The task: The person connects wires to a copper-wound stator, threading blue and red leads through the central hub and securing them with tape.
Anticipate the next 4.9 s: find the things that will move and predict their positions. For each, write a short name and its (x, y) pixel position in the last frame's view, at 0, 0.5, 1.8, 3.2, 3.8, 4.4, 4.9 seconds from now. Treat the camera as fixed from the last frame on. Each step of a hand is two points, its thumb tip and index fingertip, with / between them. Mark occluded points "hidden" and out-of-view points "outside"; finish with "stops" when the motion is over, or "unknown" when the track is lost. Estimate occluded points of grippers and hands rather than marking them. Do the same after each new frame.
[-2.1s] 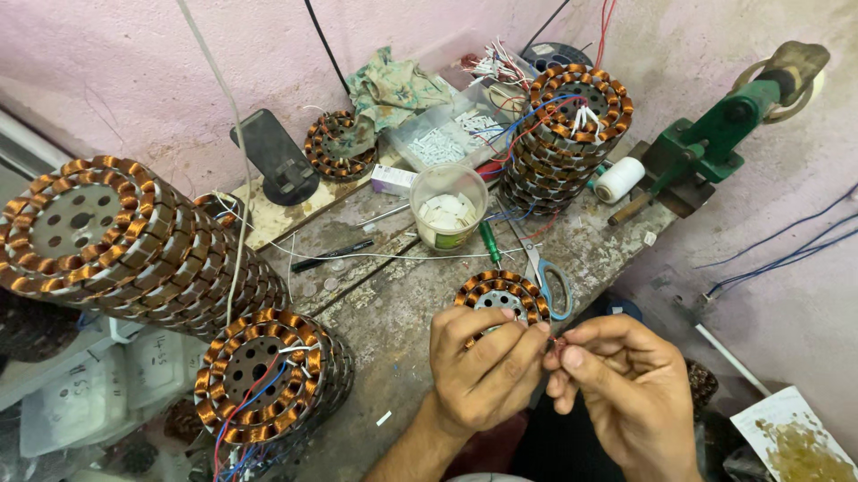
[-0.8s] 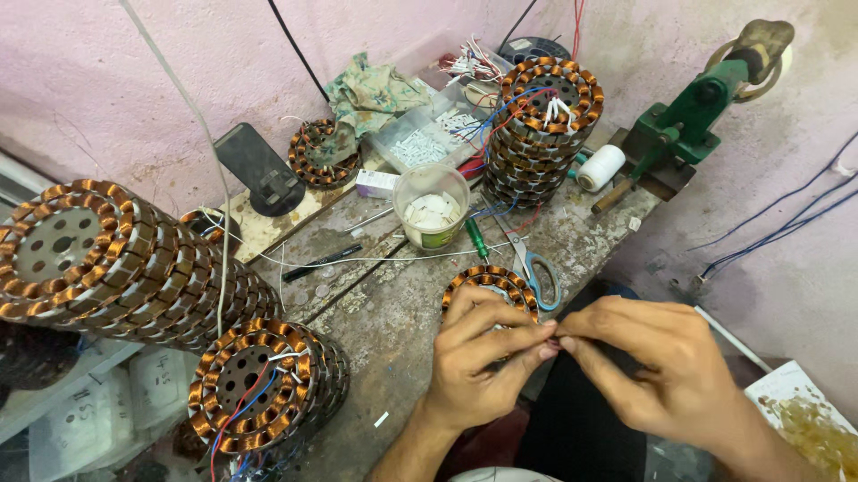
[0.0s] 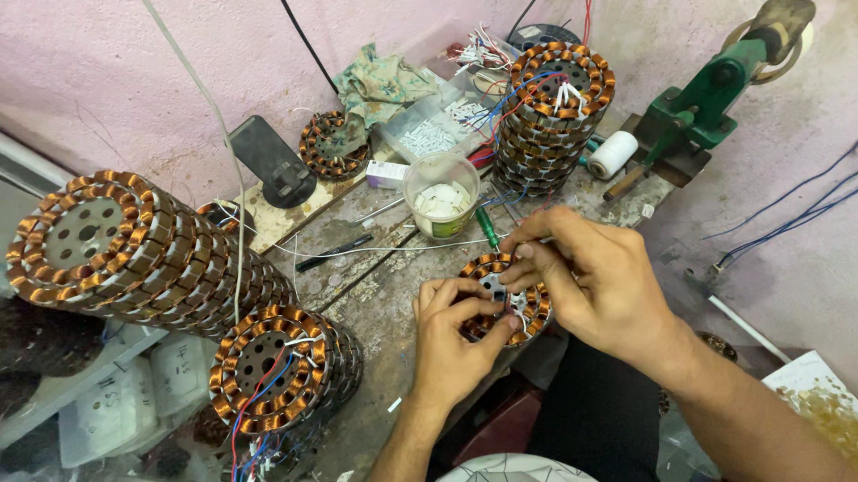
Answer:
right hand: (534, 250)/(519, 239) (530, 285)/(509, 263) (565, 376)/(544, 332) (538, 308)/(540, 292) (522, 308)/(540, 298) (529, 322)/(531, 284) (533, 304)/(544, 280)

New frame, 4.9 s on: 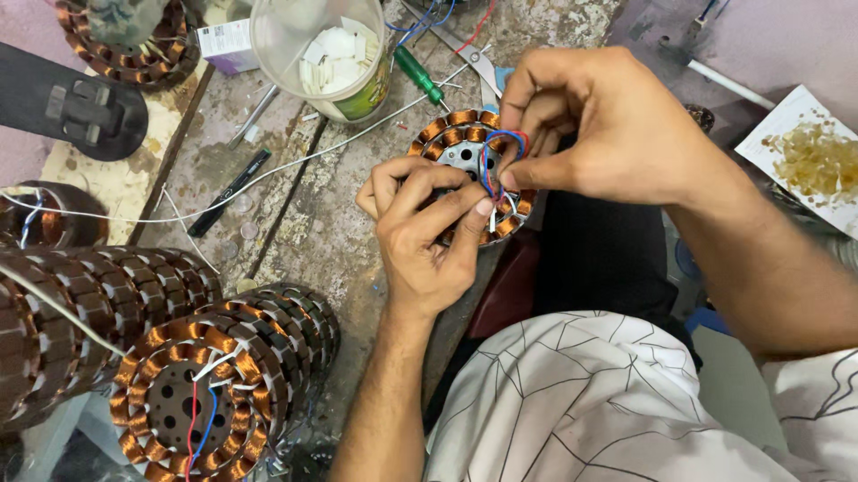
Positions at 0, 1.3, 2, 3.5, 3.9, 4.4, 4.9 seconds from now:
copper-wound stator with red and blue leads: (471, 171) (466, 173) (467, 171) (466, 175) (472, 177) (478, 176) (486, 180)
right hand: (506, 179)/(511, 138) (523, 190)/(522, 171) (509, 177)/(534, 144) (528, 187)/(516, 165) (502, 178)/(525, 122) (509, 226)/(508, 186) (540, 236)/(547, 214)

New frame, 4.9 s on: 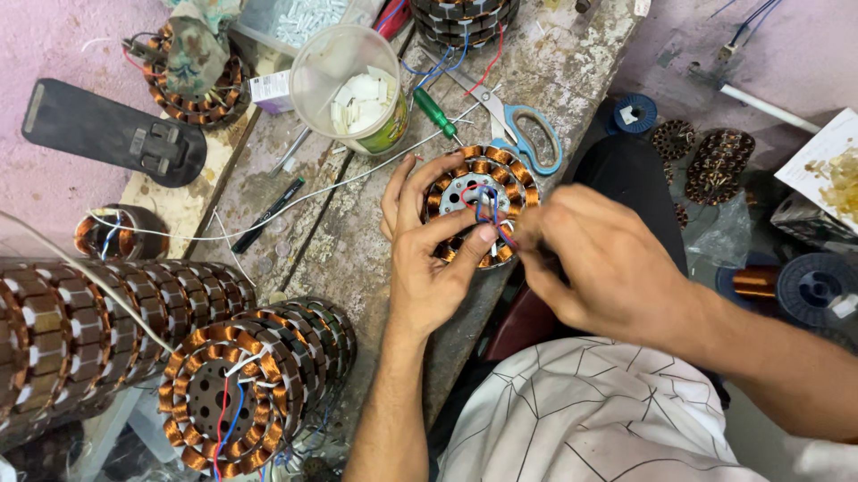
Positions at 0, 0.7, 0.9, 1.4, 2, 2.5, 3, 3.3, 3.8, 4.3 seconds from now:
left hand: (496, 236)/(488, 214) (487, 237)/(489, 216) (488, 236)/(492, 214) (489, 237)/(491, 217) (485, 237)/(486, 216) (483, 237)/(485, 217) (483, 235)/(485, 218) (482, 231)/(487, 218) (487, 233)/(488, 211) (476, 215)/(463, 209)
right hand: (528, 256)/(528, 236) (564, 322)/(560, 249) (541, 293)/(535, 258) (538, 276)/(527, 260) (505, 286)/(510, 260) (516, 268)/(524, 260) (541, 285)/(550, 272) (522, 285)/(524, 269) (553, 309)/(561, 292) (505, 237)/(509, 209)

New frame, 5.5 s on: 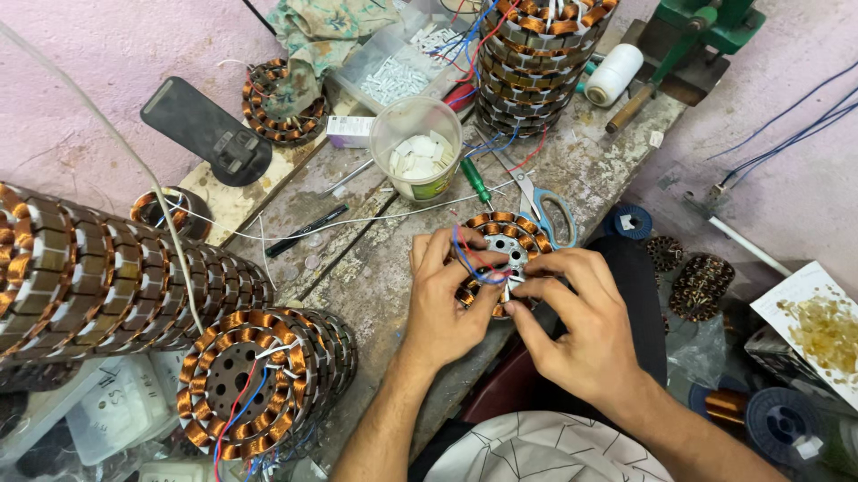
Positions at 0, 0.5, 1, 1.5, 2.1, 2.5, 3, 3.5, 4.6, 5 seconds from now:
left hand: (496, 282)/(500, 257) (494, 278)/(495, 236) (510, 288)/(513, 268) (503, 286)/(513, 264) (493, 277)/(499, 253) (491, 276)/(504, 236) (496, 279)/(505, 260) (494, 277)/(509, 263) (499, 280)/(504, 264) (497, 273)/(503, 241)
right hand: (512, 307)/(521, 288) (505, 287)/(502, 265) (532, 285)/(527, 274) (527, 291)/(510, 273) (508, 303)/(509, 277) (512, 318)/(504, 277) (519, 332)/(506, 295) (508, 319)/(505, 300) (523, 283)/(527, 270) (532, 272)/(537, 257)

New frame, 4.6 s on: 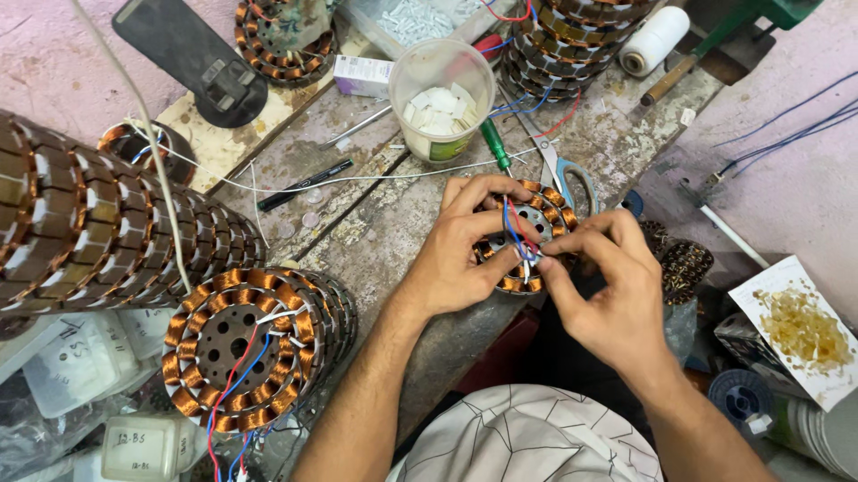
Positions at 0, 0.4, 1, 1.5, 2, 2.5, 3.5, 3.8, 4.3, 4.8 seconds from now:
copper-wound stator with red and blue leads: (526, 234) (527, 233) (533, 239) (544, 236) (565, 242) (558, 242) (559, 242) (551, 235) (550, 250) (669, 98)
left hand: (524, 257)/(533, 239) (522, 248)/(535, 214) (533, 217)/(533, 207) (632, 338)/(641, 308) (624, 321)/(628, 315) (596, 296)/(609, 291) (583, 284)/(592, 216) (564, 262)/(547, 218) (496, 238)/(463, 201) (566, 279)/(529, 241)
right hand: (549, 261)/(556, 247) (563, 250)/(570, 234) (533, 299)/(540, 249) (643, 313)/(655, 301) (683, 290)/(690, 269) (622, 303)/(637, 297) (593, 288)/(602, 270) (580, 288)/(589, 279) (534, 327)/(562, 182) (612, 193)/(661, 55)

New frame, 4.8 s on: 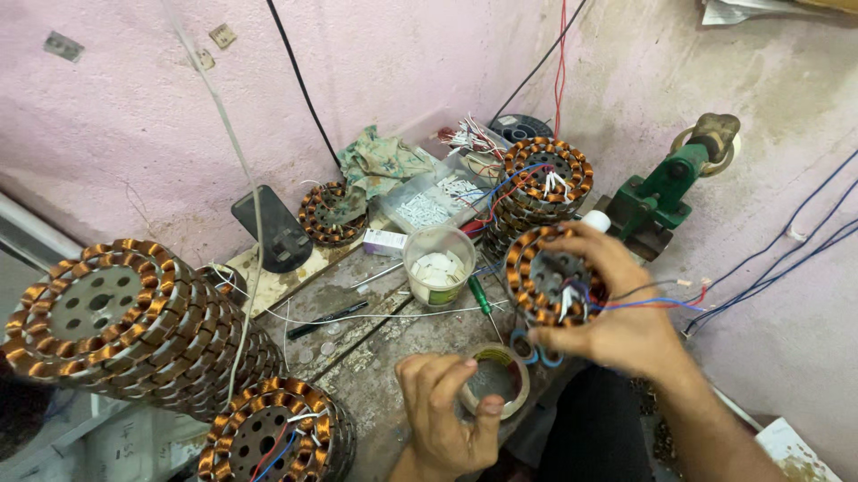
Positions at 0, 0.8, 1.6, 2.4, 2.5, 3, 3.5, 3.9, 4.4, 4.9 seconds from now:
copper-wound stator with red and blue leads: (554, 277) (547, 156) (548, 157) (520, 169) stops
copper-wound stator with red and blue leads: (268, 439) (268, 439) (268, 439) (268, 439) (268, 439) (252, 443) (339, 399) (491, 363) (479, 374) (462, 379)
clear round plastic tub of white pieces: (438, 265) (438, 265) (438, 265) (442, 256) (455, 248) (432, 260) stops
left hand: (496, 395)/(469, 362) (507, 385)/(496, 367) (503, 382)/(497, 370) (529, 408)/(520, 403) (530, 411)/(522, 404) (533, 432)/(523, 414) (469, 372)/(458, 379) (405, 311)/(408, 323) (405, 454)/(409, 380) (407, 394)/(410, 378)
right hand: (535, 337)/(551, 252) (535, 203)/(545, 135) (528, 200)/(556, 135) (456, 283)/(454, 274) (463, 274)/(463, 265) outside/(206, 404) outside/(346, 331) (463, 428)/(505, 318) (457, 434)/(486, 333) (423, 394)/(424, 367)

